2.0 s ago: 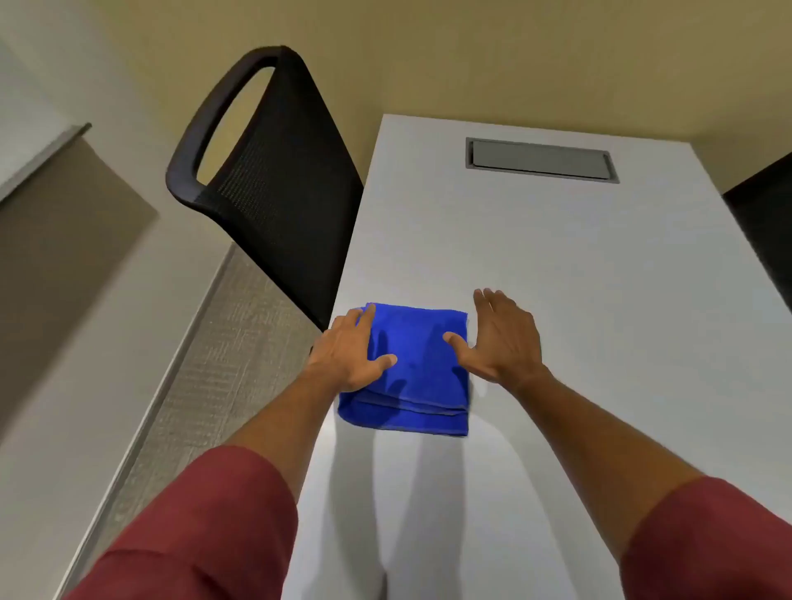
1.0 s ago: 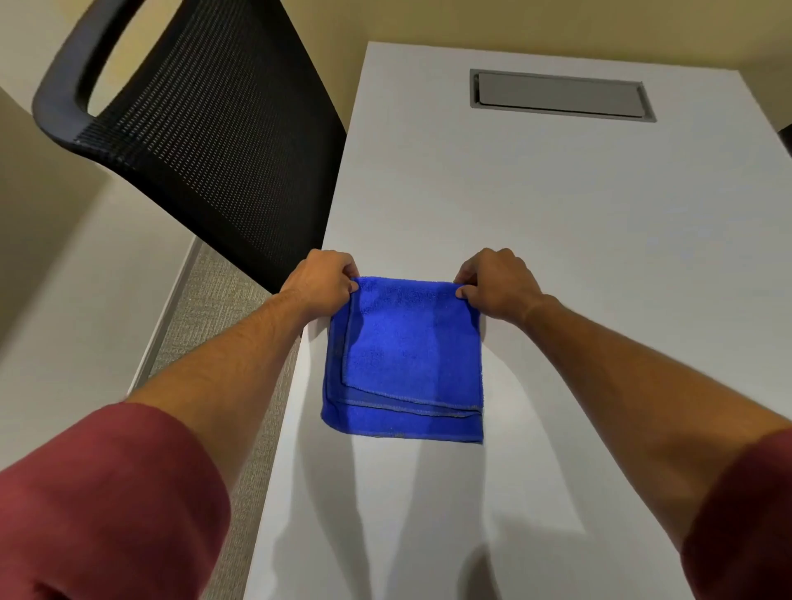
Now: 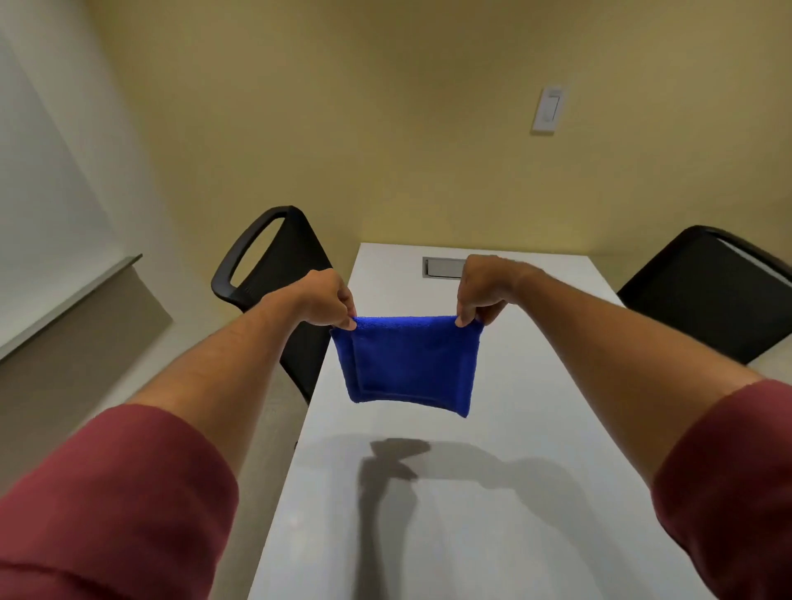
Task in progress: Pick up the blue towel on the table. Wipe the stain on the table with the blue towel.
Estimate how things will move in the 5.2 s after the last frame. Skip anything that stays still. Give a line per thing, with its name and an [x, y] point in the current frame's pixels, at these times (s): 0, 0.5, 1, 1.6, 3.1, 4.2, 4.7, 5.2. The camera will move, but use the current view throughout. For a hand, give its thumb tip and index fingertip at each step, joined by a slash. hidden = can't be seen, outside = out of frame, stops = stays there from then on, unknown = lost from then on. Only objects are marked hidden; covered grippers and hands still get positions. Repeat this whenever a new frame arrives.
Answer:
blue towel: [408, 361] [555, 446] outside outside outside outside [764, 594] [767, 572]
left hand: [351, 324]/[353, 324] [453, 379]/[460, 383] [612, 500]/[631, 508] outside [701, 564]/[688, 553] [651, 541]/[625, 498] [659, 540]/[628, 498] [662, 540]/[629, 498]
right hand: [466, 323]/[469, 314] [621, 375]/[623, 361] outside outside outside [701, 585]/[684, 535] [700, 545]/[693, 500] [707, 520]/[710, 482]

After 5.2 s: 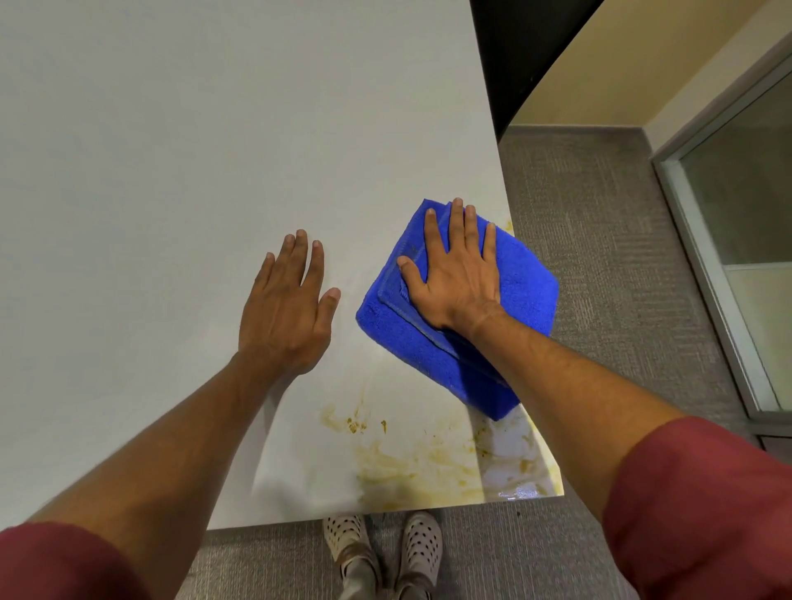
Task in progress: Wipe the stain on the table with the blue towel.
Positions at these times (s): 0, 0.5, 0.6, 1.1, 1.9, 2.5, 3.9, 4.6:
blue towel: [459, 307] [464, 293] [464, 295] [486, 368] [478, 342] [435, 353] [497, 448] [512, 441]
left hand: [330, 287]/[311, 241] [330, 288]/[311, 242] [330, 288]/[311, 242] [331, 288]/[312, 242] [313, 317]/[295, 268] [303, 331]/[285, 284] [308, 378]/[286, 329] [309, 380]/[289, 331]
right hand: [407, 257]/[438, 210] [433, 239]/[472, 197] [436, 238]/[482, 199] [455, 313]/[495, 264] [415, 349]/[447, 286] [339, 376]/[358, 313] [427, 482]/[435, 417] [447, 448]/[473, 388]

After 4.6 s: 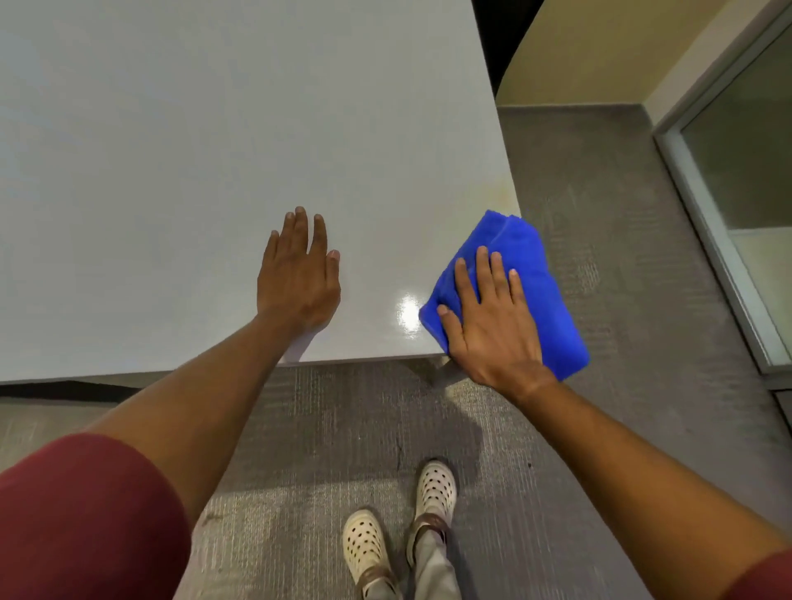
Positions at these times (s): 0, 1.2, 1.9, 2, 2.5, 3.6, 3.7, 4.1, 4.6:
blue towel: [505, 297] [490, 222] [485, 201] [482, 184] [477, 175] [472, 149] [471, 145] [476, 158] [482, 189]
left hand: [329, 251]/[312, 215] [372, 200]/[355, 162] [371, 199]/[357, 159] [373, 188]/[360, 150] [386, 148]/[376, 116] [408, 128]/[402, 98] stops
right hand: [448, 304]/[470, 260] [458, 225]/[470, 188] [452, 191]/[471, 160] [448, 172]/[470, 141] [463, 125]/[499, 107] [473, 120]/[500, 103] [474, 116]/[500, 98] [476, 128]/[502, 101] [482, 168]/[505, 139]

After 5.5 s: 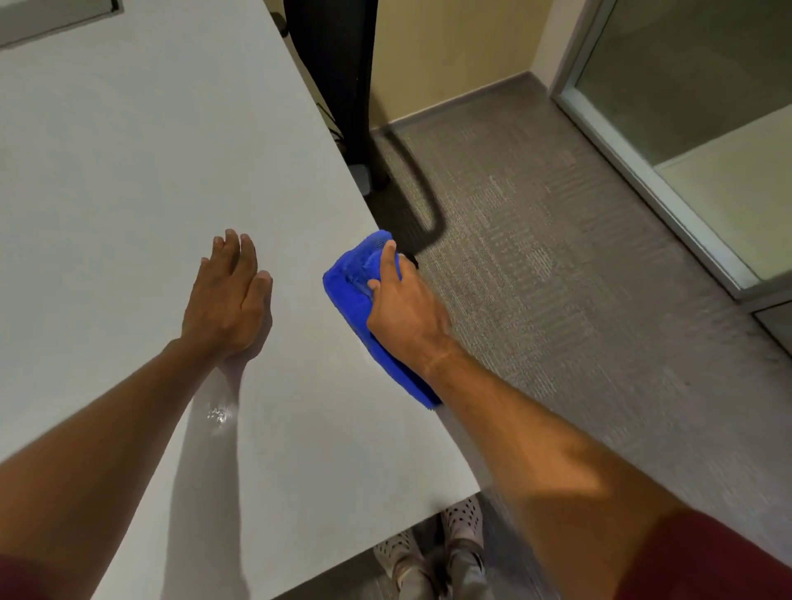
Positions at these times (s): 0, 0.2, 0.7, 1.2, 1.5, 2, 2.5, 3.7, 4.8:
blue towel: [379, 315] [395, 352] [407, 372] [414, 382] [442, 437] [431, 428] [441, 456] [431, 466] [421, 475]
left hand: [258, 276]/[243, 244] [251, 303]/[239, 270] [244, 352]/[230, 309] [244, 412]/[217, 363] [241, 440]/[206, 388] [243, 459]/[202, 401] [234, 488]/[191, 436] [213, 537]/[183, 478] [218, 537]/[184, 477]
right hand: [375, 285]/[395, 241] [391, 324]/[410, 277] [402, 342]/[420, 295] [411, 356]/[429, 309] [436, 402]/[446, 347] [422, 399]/[444, 347] [398, 466]/[425, 403] [438, 511]/[400, 467] [393, 521]/[411, 450]

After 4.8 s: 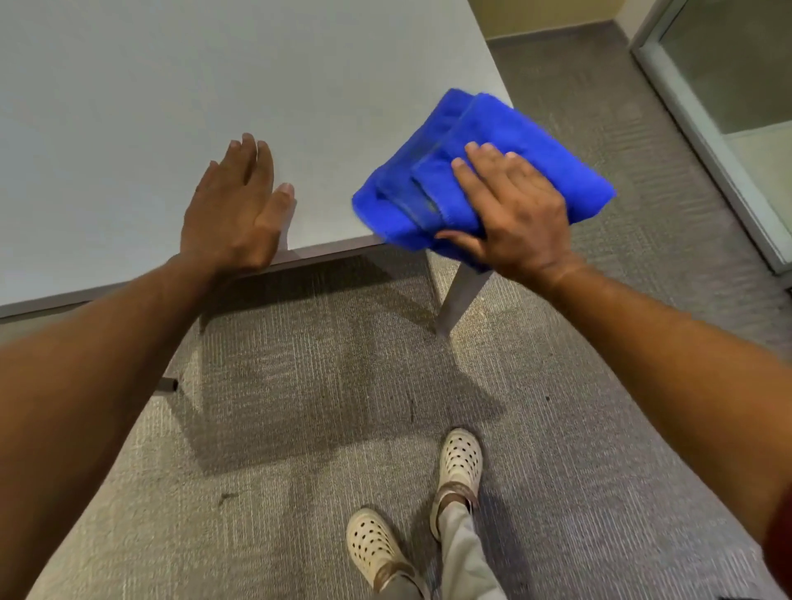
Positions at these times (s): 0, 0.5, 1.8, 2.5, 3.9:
blue towel: [476, 176] [409, 186] [479, 179] [471, 150] [405, 162]
left hand: [285, 184]/[259, 143] [282, 187]/[256, 145] [283, 187]/[259, 145] [282, 189]/[261, 141] [328, 84]/[326, 55]
right hand: [440, 220]/[471, 156] [353, 238]/[380, 173] [486, 221]/[495, 164] [473, 110]/[503, 75] [461, 65]/[461, 77]

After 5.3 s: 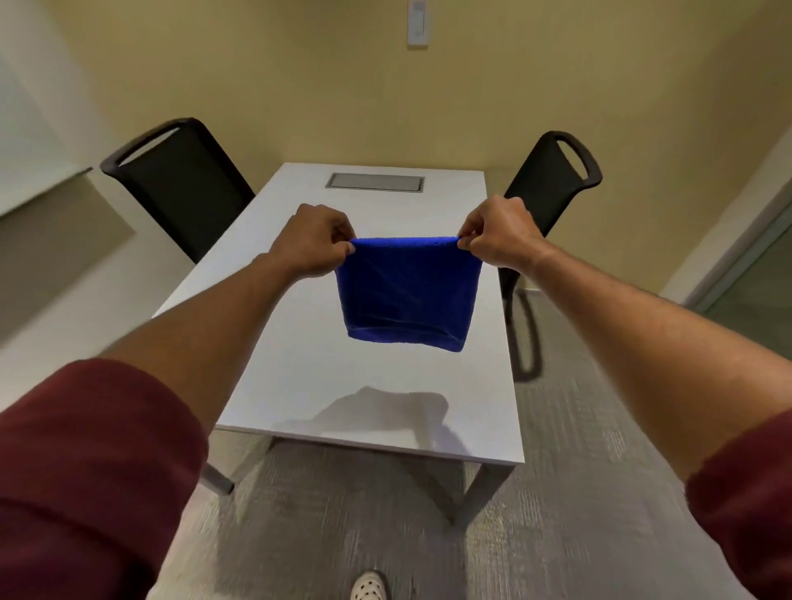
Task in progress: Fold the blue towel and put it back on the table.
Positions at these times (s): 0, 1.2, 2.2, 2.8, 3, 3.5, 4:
blue towel: [407, 292] [189, 249] [204, 219] [225, 259] [232, 263] stops
left hand: [348, 245]/[351, 239] [134, 207]/[136, 206] [169, 204]/[166, 202] [206, 230]/[205, 230] [212, 231]/[216, 233] [220, 234]/[224, 228] [225, 270]/[226, 252]
right hand: [468, 238]/[461, 239] [233, 198]/[238, 194] [241, 200]/[245, 203] [263, 231]/[270, 235] [272, 230]/[271, 235] [267, 234]/[273, 232] [233, 275]/[253, 257]

